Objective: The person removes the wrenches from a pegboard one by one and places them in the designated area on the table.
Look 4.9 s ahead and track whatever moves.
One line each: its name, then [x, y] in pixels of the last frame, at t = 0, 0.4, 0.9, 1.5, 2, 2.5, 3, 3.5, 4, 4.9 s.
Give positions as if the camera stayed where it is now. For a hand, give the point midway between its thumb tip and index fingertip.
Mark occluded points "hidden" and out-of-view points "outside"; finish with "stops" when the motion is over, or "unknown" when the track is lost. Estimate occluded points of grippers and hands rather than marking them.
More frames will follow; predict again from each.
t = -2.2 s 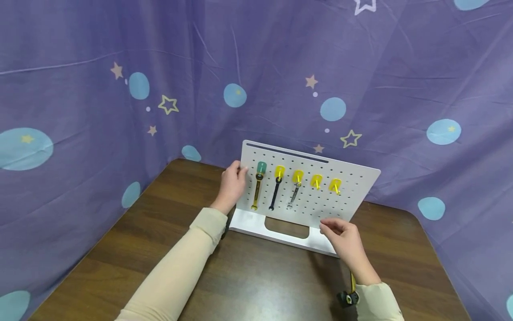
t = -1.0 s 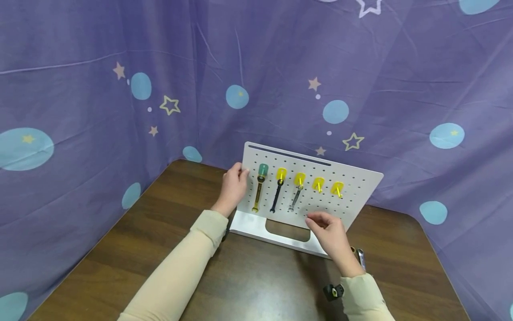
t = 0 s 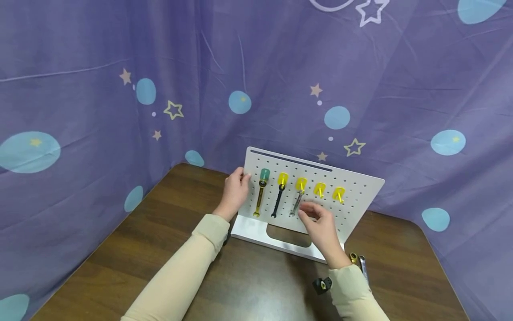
small silver wrench: [297, 203] [297, 204] [296, 208] [297, 213] [297, 215] [298, 215] [299, 213] [299, 214] [302, 215] [309, 223]
right hand: [293, 207] [290, 205] [289, 206] [291, 208] [291, 210] [292, 210] [292, 208] [293, 209] [295, 212] [302, 220]

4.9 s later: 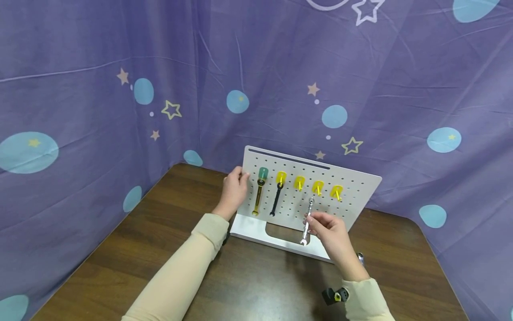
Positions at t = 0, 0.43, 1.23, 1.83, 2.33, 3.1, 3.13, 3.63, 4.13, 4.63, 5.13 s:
small silver wrench: [308, 221] [310, 224] [315, 229] [321, 233] [324, 236] [332, 242] [331, 242] [337, 246] [341, 247] [347, 252] [352, 255]
right hand: [301, 218] [303, 221] [308, 225] [314, 229] [318, 232] [325, 237] [326, 237] [331, 242] [335, 242] [340, 246] [345, 250]

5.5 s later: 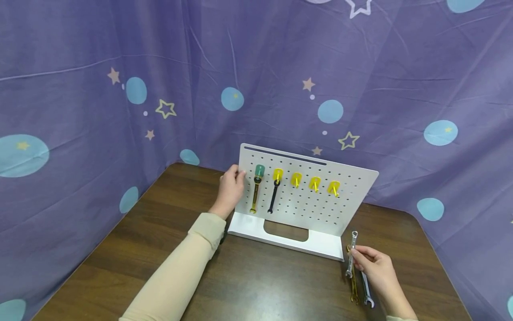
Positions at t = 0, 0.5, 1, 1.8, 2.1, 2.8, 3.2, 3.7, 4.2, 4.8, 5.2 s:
small silver wrench: [352, 254] [355, 256] [362, 259] [369, 266] [372, 269] [374, 272] [373, 274] stops
right hand: [346, 249] [349, 251] [356, 253] [363, 261] [366, 264] [368, 267] [367, 268] [367, 270] [369, 264] [355, 248] [340, 243]

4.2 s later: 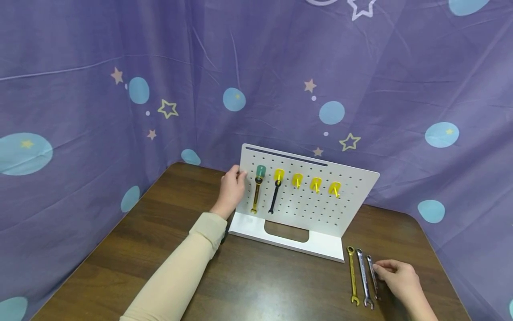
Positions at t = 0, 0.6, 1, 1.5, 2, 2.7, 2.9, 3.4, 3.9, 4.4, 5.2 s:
right hand: [370, 265] [356, 249] [340, 244] [323, 235] [307, 230] [290, 221] [286, 219] [280, 210] [274, 204] [269, 198] [267, 201]

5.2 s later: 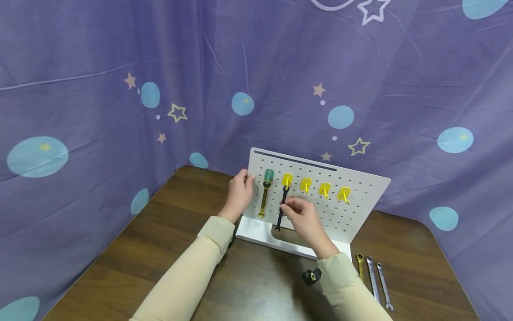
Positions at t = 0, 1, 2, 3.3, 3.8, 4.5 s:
purple wrench: [282, 209] [282, 211] [289, 215] [309, 232] [314, 236] [320, 239]
right hand: [275, 205] [276, 206] [282, 210] [301, 228] [307, 231] [313, 234]

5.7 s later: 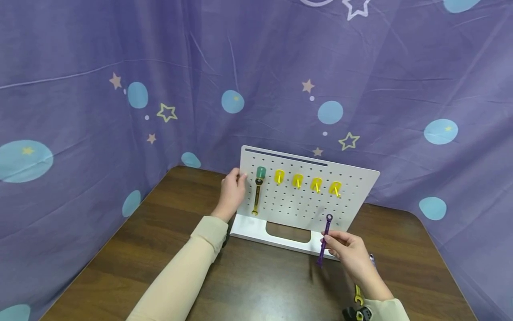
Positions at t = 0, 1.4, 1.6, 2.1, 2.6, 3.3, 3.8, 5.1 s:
purple wrench: [325, 241] [340, 250] [343, 250] [350, 253] [356, 255] [363, 258] [370, 260] [386, 272]
right hand: [318, 236] [334, 244] [336, 245] [343, 248] [349, 249] [356, 253] [363, 256] [378, 266]

